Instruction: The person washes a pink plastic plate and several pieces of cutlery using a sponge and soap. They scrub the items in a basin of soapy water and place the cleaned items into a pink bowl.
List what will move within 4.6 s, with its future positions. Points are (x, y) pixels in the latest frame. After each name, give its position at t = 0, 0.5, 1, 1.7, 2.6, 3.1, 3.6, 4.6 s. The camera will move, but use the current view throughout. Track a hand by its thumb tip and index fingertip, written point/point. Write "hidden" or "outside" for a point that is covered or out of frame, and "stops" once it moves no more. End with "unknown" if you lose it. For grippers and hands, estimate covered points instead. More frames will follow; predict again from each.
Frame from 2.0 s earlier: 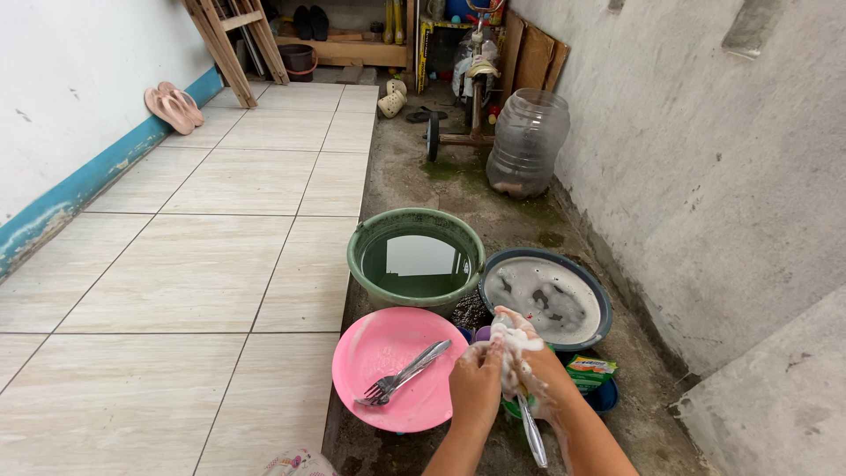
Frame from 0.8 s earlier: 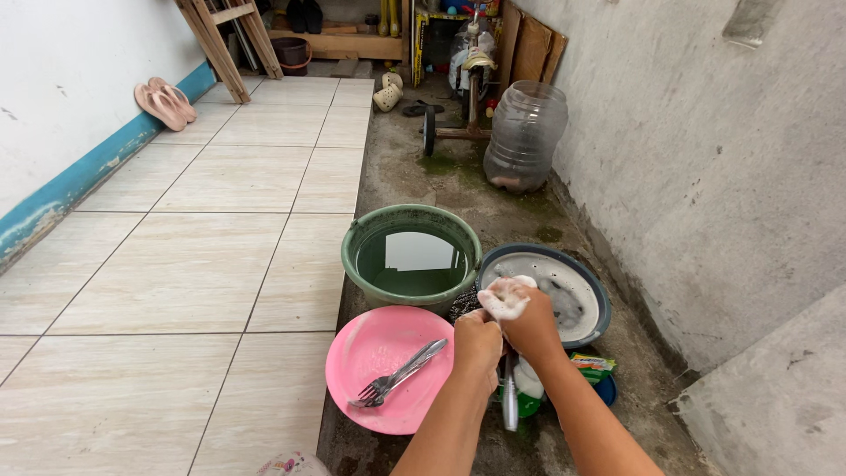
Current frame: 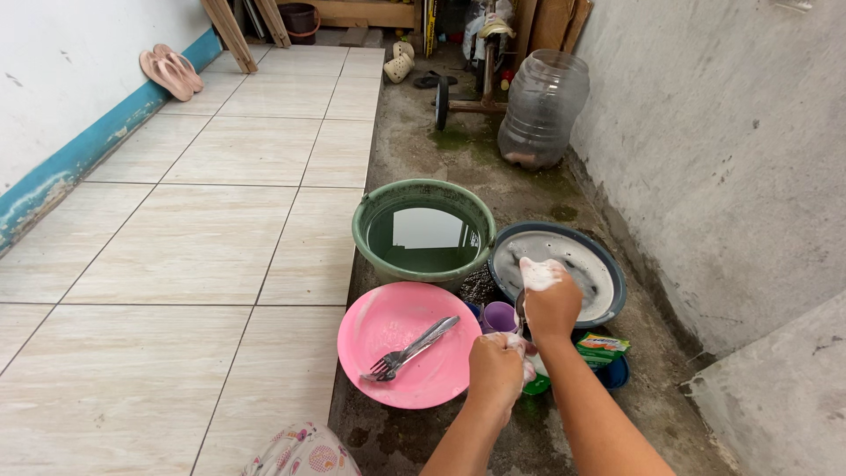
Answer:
yellow-green soapy sponge: (539, 276) (497, 313) (482, 322) (430, 307) (488, 333) (551, 340) (539, 300) (596, 269)
metal spoon: (520, 324) (493, 333) (477, 333) (415, 312) (428, 307) (438, 303) stops
metal fork: (411, 349) (411, 349) (411, 349) (408, 340) (452, 297) (479, 318) (520, 361) (540, 329)
left hand: (521, 342)/(536, 351) (491, 350)/(501, 368) (462, 350)/(466, 369) (391, 348)/(393, 348) (433, 264)/(432, 272) (452, 273)/(455, 275) (522, 314)/(532, 320) (530, 343)/(538, 365)
right hand: (522, 264)/(525, 278) (493, 289)/(490, 292) (462, 317)/(462, 318) (424, 315)/(408, 310) (457, 296)/(456, 307) (526, 293)/(519, 305) (521, 299)/(511, 281) (579, 255)/(575, 264)

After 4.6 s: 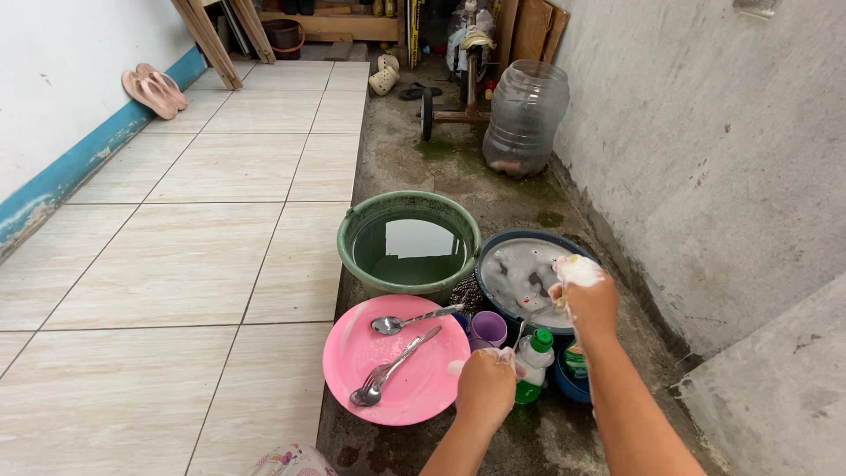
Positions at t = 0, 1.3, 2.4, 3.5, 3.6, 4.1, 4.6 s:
yellow-green soapy sponge: (571, 275) (541, 319) (503, 334) (485, 351) (483, 338) (455, 310) (430, 304)
metal fork: (518, 338) (522, 327) (482, 333) (429, 329) (427, 319) (416, 328) (404, 322)
metal fork: (398, 362) (398, 362) (398, 362) (398, 362) (398, 362) (398, 362) (390, 336)
metal spoon: (393, 369) (393, 369) (393, 369) (393, 369) (393, 369) (393, 369) (375, 333)
left hand: (509, 353)/(518, 375) (514, 353)/(513, 350) (474, 310)/(472, 310) (398, 305)/(404, 305) (386, 309)/(393, 312) (389, 333)/(395, 332) (382, 340)/(389, 327)
right hand: (553, 262)/(551, 271) (533, 290)/(513, 309) (482, 332)/(477, 341) (457, 357)/(449, 361) (458, 347)/(456, 354) (449, 325)/(447, 321) (421, 310)/(425, 310)

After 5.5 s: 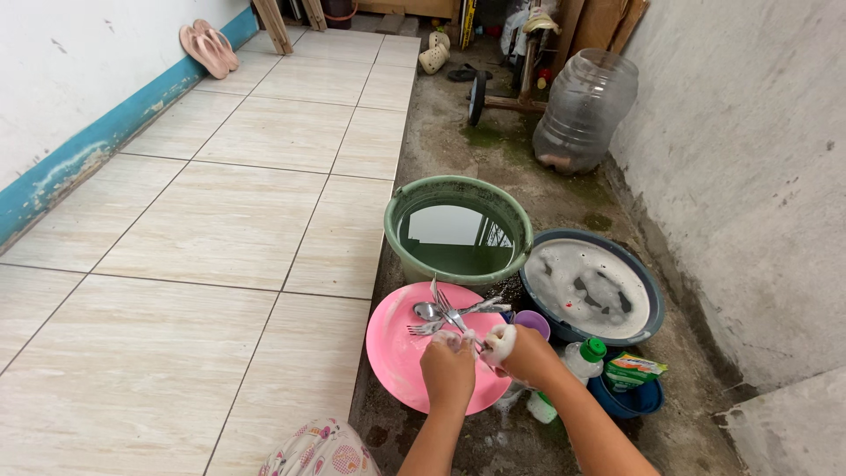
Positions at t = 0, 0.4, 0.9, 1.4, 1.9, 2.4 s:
yellow-green soapy sponge: (500, 344) (505, 350) (524, 326) (555, 312) (548, 325) (540, 321)
metal fork: (464, 328) (477, 338) (492, 371) (466, 356) stops
metal spoon: (452, 331) (458, 338) (478, 331) (552, 351) (554, 358) (548, 356)
left hand: (469, 333)/(461, 343) (456, 336)/(467, 343) (473, 334)/(491, 332) (547, 355)/(562, 365) (542, 360)/(554, 371) (531, 353)/(538, 356)
right hand: (488, 361)/(491, 361) (494, 375)/(498, 367) (507, 326)/(510, 341) (531, 298)/(546, 304) (542, 333)/(534, 318) (533, 326)/(522, 316)

